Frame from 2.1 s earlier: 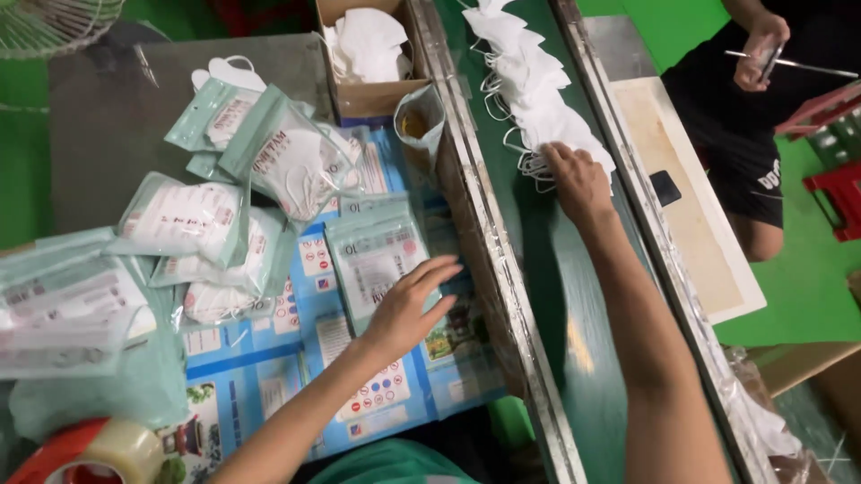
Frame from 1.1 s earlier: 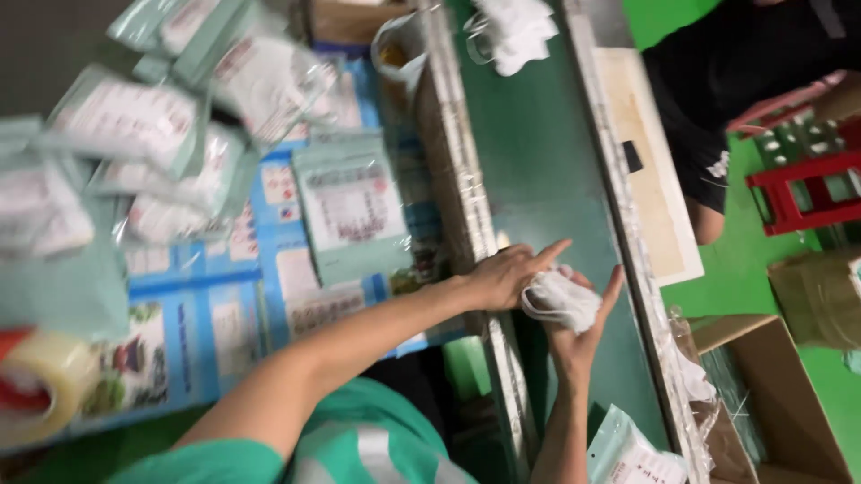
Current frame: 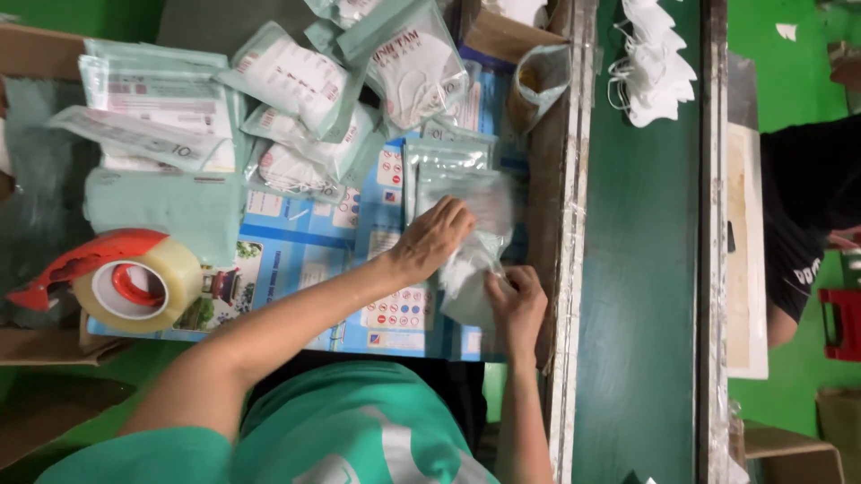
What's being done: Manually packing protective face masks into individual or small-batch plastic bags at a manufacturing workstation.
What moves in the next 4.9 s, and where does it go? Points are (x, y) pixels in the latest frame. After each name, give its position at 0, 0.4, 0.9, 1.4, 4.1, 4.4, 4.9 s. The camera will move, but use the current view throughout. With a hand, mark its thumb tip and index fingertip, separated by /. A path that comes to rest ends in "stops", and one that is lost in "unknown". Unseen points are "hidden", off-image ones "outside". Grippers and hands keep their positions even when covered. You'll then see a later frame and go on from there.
stack of white face masks: (471, 280) (500, 264) (511, 214) hidden hidden hidden hidden
green and clear plastic mask bag: (464, 215) (530, 208) (514, 190) (553, 286) hidden hidden hidden
stack of white face masks: hidden hidden hidden hidden (683, 144) (655, 183) (673, 376)
left hand: (467, 231)/(471, 225) (476, 247)/(464, 216) (508, 260)/(501, 244) (557, 278)/(571, 254) unknown
right hand: (491, 269)/(490, 267) (535, 264)/(545, 250) (526, 266)/(519, 253) (540, 293)/(555, 277) (642, 236)/(693, 169) (634, 211)/(640, 162) (666, 397)/(782, 389)

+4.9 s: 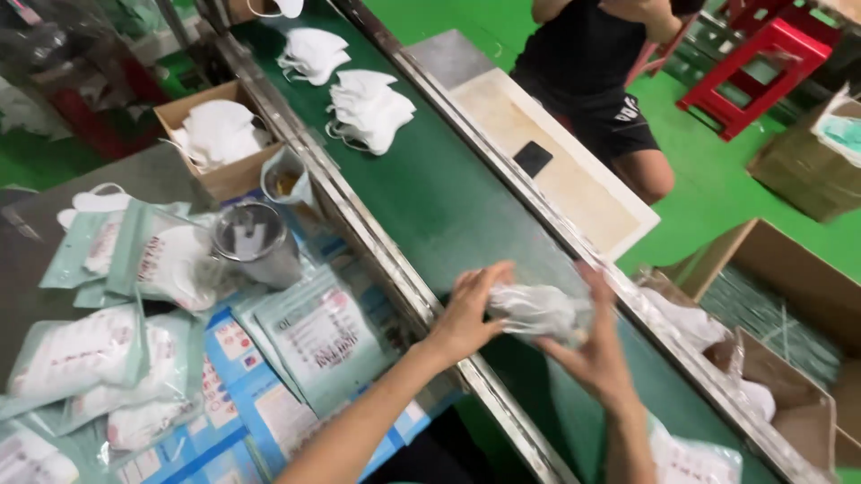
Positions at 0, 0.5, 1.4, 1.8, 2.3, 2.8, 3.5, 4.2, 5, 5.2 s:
stack of white face masks: (535, 309) (509, 326) (348, 279) (377, 373) (349, 335) (350, 304) (307, 333) hidden hidden hidden
green and clear plastic mask bag: (323, 339) (323, 339) (304, 286) (315, 340) (285, 296) (315, 291) (293, 323) (419, 389) (540, 385) (571, 384)
stack of white face masks: hidden hidden hidden hidden hidden hidden (370, 198) (370, 198) (411, 165) (417, 160)
left hand: (493, 309)/(499, 267) (503, 341)/(485, 268) (357, 359)/(355, 347) (355, 373)/(359, 359) (337, 353)/(315, 351) (356, 326)/(354, 316) (255, 291)/(261, 301) (376, 371)/(376, 367) outside outside/(225, 473)
right hand: (537, 333)/(583, 262) (508, 335)/(540, 276) (374, 283)/(367, 266) (387, 354)/(388, 343) (373, 321)/(375, 303) (381, 329)/(372, 327) (332, 279)/(337, 264) (458, 366)/(461, 356) unknown

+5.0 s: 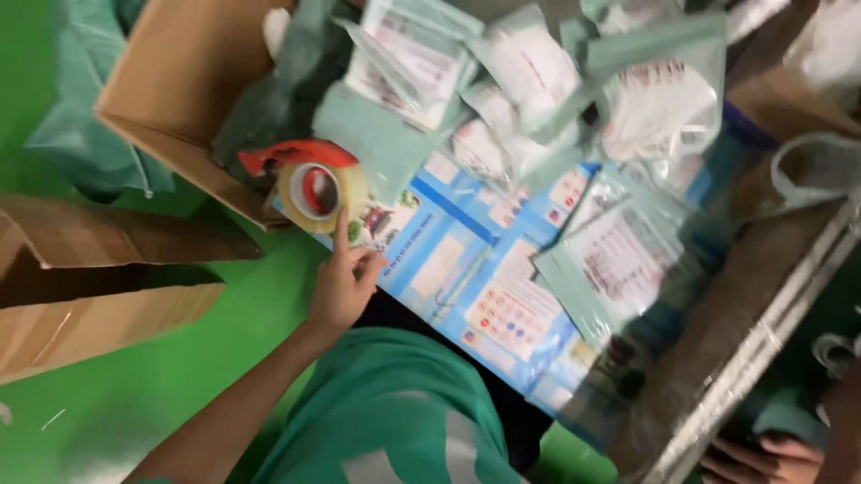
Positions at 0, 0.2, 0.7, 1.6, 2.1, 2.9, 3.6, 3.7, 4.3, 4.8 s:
stack of white face masks: (837, 300) (832, 296) outside outside outside outside (636, 342) (636, 339) (655, 368) (722, 421)
green and clear plastic mask bag: (612, 266) (612, 266) (612, 266) (612, 266) (612, 266) (612, 266) (611, 265) (622, 257) (646, 290) (713, 398)
left hand: (389, 255)/(363, 203) (430, 294)/(432, 273) outside outside outside (655, 476)/(730, 441) (564, 309)/(573, 307) (568, 304)/(577, 303) (582, 332)/(582, 299) (610, 362)/(613, 323)

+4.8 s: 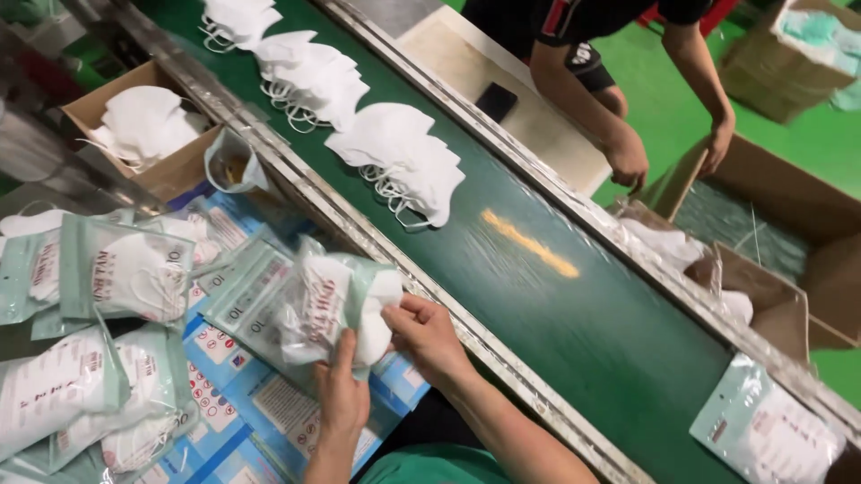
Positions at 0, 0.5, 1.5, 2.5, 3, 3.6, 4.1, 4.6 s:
stack of white face masks: (357, 307) (360, 274) hidden hidden hidden hidden hidden hidden
green and clear plastic mask bag: (336, 307) (361, 274) (379, 328) (610, 369) (610, 369) (610, 369) hidden hidden
stack of white face masks: (401, 161) (401, 161) (401, 161) (377, 196) (525, 278) (517, 268) (423, 287) (358, 326)
green and clear plastic mask bag: (262, 298) (262, 298) (262, 298) (262, 298) (262, 298) (262, 298) (247, 318) (239, 330)
left hand: (343, 332)/(320, 308) (423, 366)/(421, 361) (376, 322)/(376, 321) (385, 262)/(352, 205) (497, 310)/(465, 222) (500, 315)/(497, 260) (289, 356)/(291, 342) (311, 335)/(309, 325)
right hand: (384, 316)/(370, 310) (408, 300)/(405, 292) (450, 293)/(448, 291) (428, 207)/(394, 191) (506, 297)/(543, 225) (497, 310)/(522, 249) (423, 282)/(411, 275) (348, 319)/(346, 306)

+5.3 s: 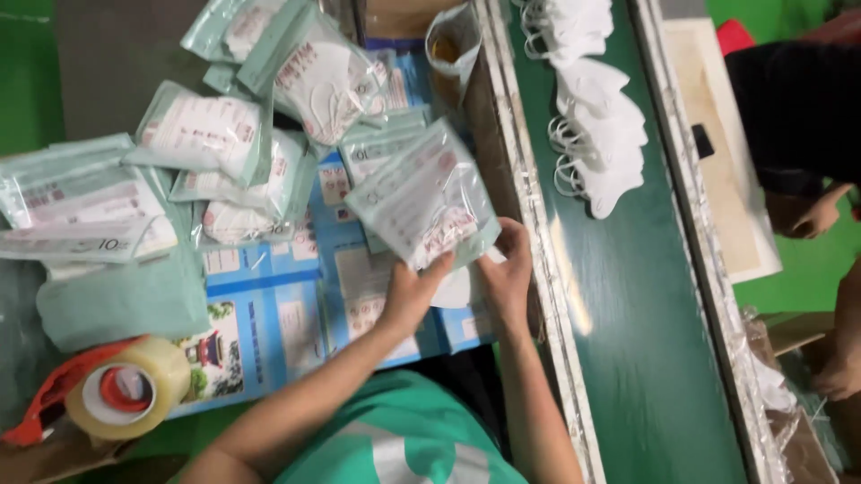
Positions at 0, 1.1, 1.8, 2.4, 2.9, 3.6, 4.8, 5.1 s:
stack of white face masks: (451, 255) (497, 294) (550, 362) hidden hidden hidden hidden hidden
green and clear plastic mask bag: (424, 199) (515, 274) (591, 350) (626, 378) outside outside hidden hidden
stack of white face masks: (601, 134) (601, 134) (601, 134) (601, 134) (601, 134) (636, 326) (443, 238) (455, 242)
green and clear plastic mask bag: hidden (418, 190) (418, 190) (418, 190) (418, 190) (418, 190) (411, 167) (426, 182)
left hand: (444, 252)/(442, 240) (457, 258)/(450, 259) (523, 311)/(506, 317) (549, 344)/(544, 339) (558, 331)/(576, 304) (611, 314)/(652, 273) (430, 227)/(439, 216) (437, 228)/(444, 216)
right hand: (473, 248)/(486, 228) (556, 280)/(564, 270) (585, 335)/(577, 322) (578, 355)/(575, 339) (622, 331)/(667, 272) (645, 348)/(770, 314) (475, 234)/(474, 226) (476, 242)/(474, 242)

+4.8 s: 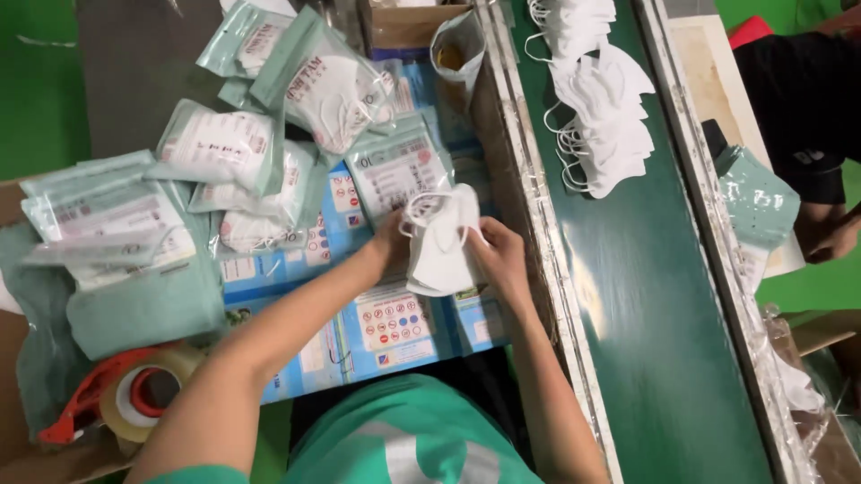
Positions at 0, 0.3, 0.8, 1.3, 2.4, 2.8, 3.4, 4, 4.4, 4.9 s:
stack of white face masks: (443, 242) (454, 246) (465, 259) (487, 235) (508, 288) (517, 311) (541, 356) hidden hidden hidden
green and clear plastic mask bag: (401, 172) (409, 183) (472, 181) (467, 196) (506, 295) (541, 300) (565, 342) outside stops
stack of white face masks: (605, 121) (605, 121) (605, 121) (605, 121) (605, 121) (605, 121) (605, 121) (671, 199) (658, 300) (687, 331)
left hand: (426, 231)/(434, 220) (428, 229)/(435, 217) (436, 238)/(412, 202) (460, 261)/(461, 239) (484, 269)/(486, 265) (465, 260)/(459, 274) (537, 309)/(527, 315) (564, 311)/(576, 283) (608, 292)/(629, 265) (595, 355)/(640, 288)
right hand: (469, 234)/(468, 226) (471, 242)/(469, 242) (492, 245)/(501, 226) (501, 273)/(500, 260) (498, 308)/(496, 289) (582, 284)/(589, 270) (582, 328)/(578, 321) (633, 277)/(647, 216) (637, 334)/(652, 279) (617, 356)/(694, 309)

